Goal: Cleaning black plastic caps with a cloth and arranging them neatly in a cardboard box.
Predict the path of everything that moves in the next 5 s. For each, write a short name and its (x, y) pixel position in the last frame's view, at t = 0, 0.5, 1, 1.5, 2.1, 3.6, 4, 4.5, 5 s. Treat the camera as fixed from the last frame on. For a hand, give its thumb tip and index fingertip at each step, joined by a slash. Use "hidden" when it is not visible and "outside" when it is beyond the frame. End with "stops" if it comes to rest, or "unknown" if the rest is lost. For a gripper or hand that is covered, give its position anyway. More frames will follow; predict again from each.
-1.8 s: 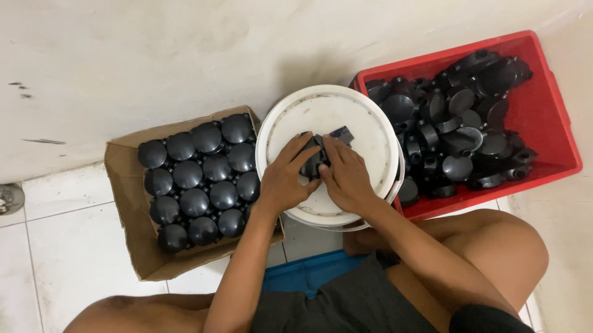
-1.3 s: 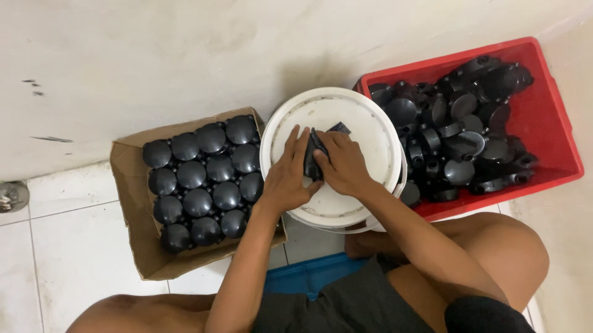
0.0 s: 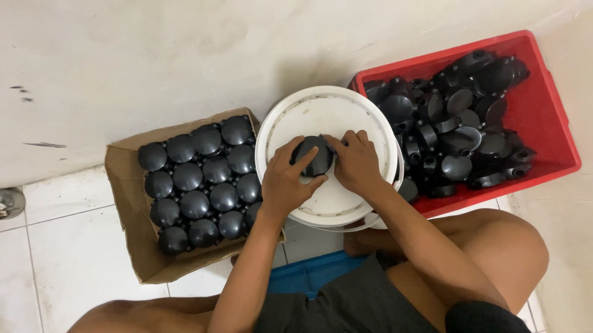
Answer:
black plastic cap: (314, 155) (313, 155) (312, 159) (312, 158) (306, 157) (306, 155) (309, 150) (309, 152) (301, 147)
dark blue patterned cloth: (332, 148) (342, 160) (345, 174) (364, 152) (317, 129) (316, 143) (318, 142) (319, 145) (318, 159)
left hand: (324, 175)/(318, 149) (323, 176)/(316, 148) (322, 178)/(324, 153) (321, 177)/(324, 154) (321, 179)/(321, 164) (306, 165)/(300, 131) (314, 164)/(305, 130) (313, 169)/(304, 132) (301, 159)/(293, 127)
right hand: (341, 155)/(328, 139) (337, 161)/(332, 147) (337, 172)/(338, 174) (359, 155)/(353, 144) (300, 126)/(314, 128) (320, 159)/(318, 129) (317, 169)/(315, 129) (319, 180)/(316, 139) (323, 186)/(314, 148)

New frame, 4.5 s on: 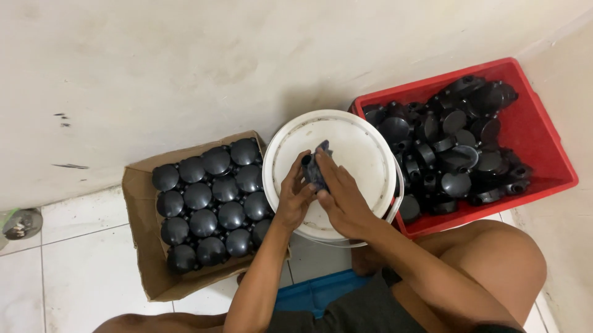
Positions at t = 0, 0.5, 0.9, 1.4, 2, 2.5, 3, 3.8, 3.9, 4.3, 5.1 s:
black plastic cap: (309, 169) (302, 164) (305, 165) (315, 166) (240, 163) (204, 196) (212, 188) (216, 185) (215, 185) (224, 186) (224, 186)
dark blue patterned cloth: (320, 164) (319, 176) (322, 180) (346, 178) (352, 178) stops
left hand: (314, 184)/(305, 152) (303, 175)/(296, 146) (307, 175)/(296, 147) (322, 171)/(300, 150) (225, 163)/(222, 160) (201, 198)/(196, 194) (207, 190)/(202, 190) (211, 196)/(207, 195) (210, 199)/(206, 197) (198, 176)/(203, 177) (439, 126)/(441, 131)
right hand: (318, 192)/(315, 156) (322, 197)/(314, 164) (315, 200)/(320, 164) (344, 167)/(347, 145) (260, 157)/(255, 154) (215, 198)/(218, 187) (217, 193)/(224, 185) (219, 202)/(221, 192) (218, 203)/(222, 192) (216, 183)/(215, 180) (479, 108)/(483, 129)

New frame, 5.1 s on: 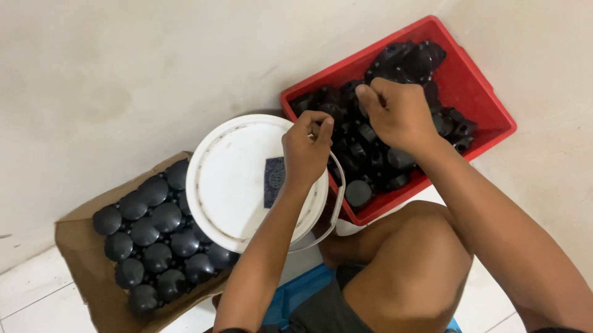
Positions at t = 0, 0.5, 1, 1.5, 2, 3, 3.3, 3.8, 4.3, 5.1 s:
dark blue patterned cloth: (275, 181) (275, 181) (275, 181) (275, 181) (275, 181) (276, 182) (276, 154) (262, 188) (259, 191) (254, 173)
black plastic cap: hidden hidden (363, 145) (376, 153) (379, 138) (226, 185) (239, 190) stops
left hand: (326, 117)/(330, 121) (375, 139)/(374, 139) (363, 148)/(351, 137) (362, 157)/(365, 141) (382, 152)/(364, 120) (239, 202)/(206, 170) (249, 212)/(217, 173) (246, 211)/(211, 168) stops
right hand: (363, 87)/(375, 109) (393, 136)/(393, 143) (370, 156)/(371, 144) (375, 158)/(379, 156) (390, 140)/(386, 138) (271, 203)/(273, 184) (275, 167)/(275, 161) (261, 205)/(255, 203) (253, 202)/(246, 201) (248, 172)/(242, 168)

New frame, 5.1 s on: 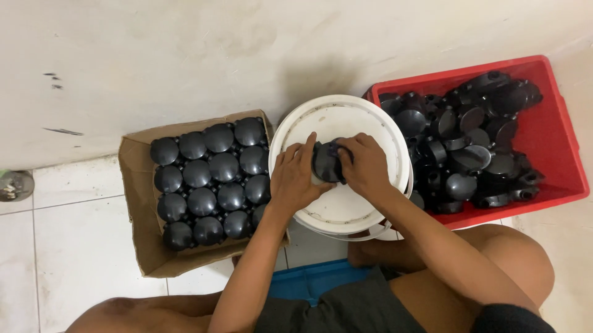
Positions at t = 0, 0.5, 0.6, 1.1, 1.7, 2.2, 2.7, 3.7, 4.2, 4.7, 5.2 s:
dark blue patterned cloth: (337, 153) (333, 161) (335, 156) (332, 156) (330, 150) (330, 158) (349, 157) (326, 145) (350, 142) (355, 156) (356, 165)
left hand: (332, 186)/(313, 133) (330, 183)/(313, 133) (329, 184)/(313, 133) (320, 177)/(311, 132) (318, 178)/(310, 133) (318, 175)/(310, 131) (328, 181)/(310, 128) (333, 186)/(312, 132) stops
right hand: (344, 149)/(338, 144) (331, 192)/(321, 174) (330, 189)/(328, 165) (322, 202)/(319, 175) (311, 195)/(311, 164) (310, 207)/(317, 173) (321, 196)/(336, 164) (330, 148)/(329, 143) (349, 158)/(352, 144) (354, 160)/(352, 163) (355, 171)/(353, 186)

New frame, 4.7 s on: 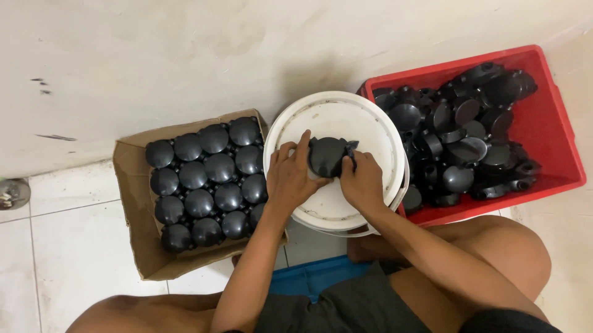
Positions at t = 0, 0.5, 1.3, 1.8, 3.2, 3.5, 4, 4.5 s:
dark blue patterned cloth: (350, 152) (352, 162) (339, 183) (387, 152) (372, 149) (345, 156) stops
black plastic cap: (327, 157) (327, 158) (328, 157) (324, 150) (321, 147) stops
left hand: (329, 180)/(308, 133) (330, 182)/(307, 133) (330, 177)/(317, 136) (332, 171)/(307, 132) (333, 169)/(304, 132) (331, 165)/(303, 130) (328, 161)/(300, 130) (324, 162)/(303, 133)
right hand: (348, 156)/(347, 159) (350, 167)/(349, 182) (341, 198)/(336, 189) (379, 152)/(390, 152) (386, 153)/(379, 124) (354, 174)/(354, 131) (348, 164)/(343, 154) (348, 170)/(337, 165)

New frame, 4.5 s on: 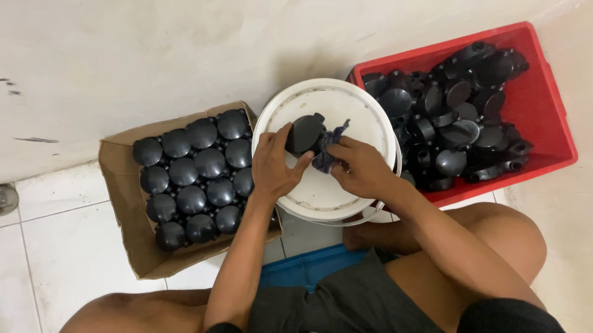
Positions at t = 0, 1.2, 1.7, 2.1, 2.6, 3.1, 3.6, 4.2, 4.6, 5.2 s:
dark blue patterned cloth: (329, 148) (357, 135) (337, 139) (335, 151) (344, 135) (325, 126) (344, 129) (340, 141) (340, 131) (327, 124)
black plastic cap: (305, 135) (303, 142) (304, 142) (303, 146) (304, 142) (309, 150) (311, 146) (319, 160) (314, 150) (310, 154)
left hand: (312, 154)/(290, 125) (317, 169)/(304, 128) (318, 168)/(305, 127) (310, 170)/(312, 136) (316, 162)/(288, 120) (316, 164)/(307, 129) (306, 166)/(308, 128) (308, 169)/(324, 151) (327, 183)/(317, 130) (320, 170)/(312, 134)
right hand: (336, 161)/(326, 157) (347, 131)/(354, 126) (336, 148)/(333, 146) (327, 152)/(326, 158) (338, 137)/(340, 142) (318, 139)/(326, 149) (358, 135)/(353, 151) (328, 152)/(337, 157) (325, 144)/(333, 145) (336, 146)/(322, 136)

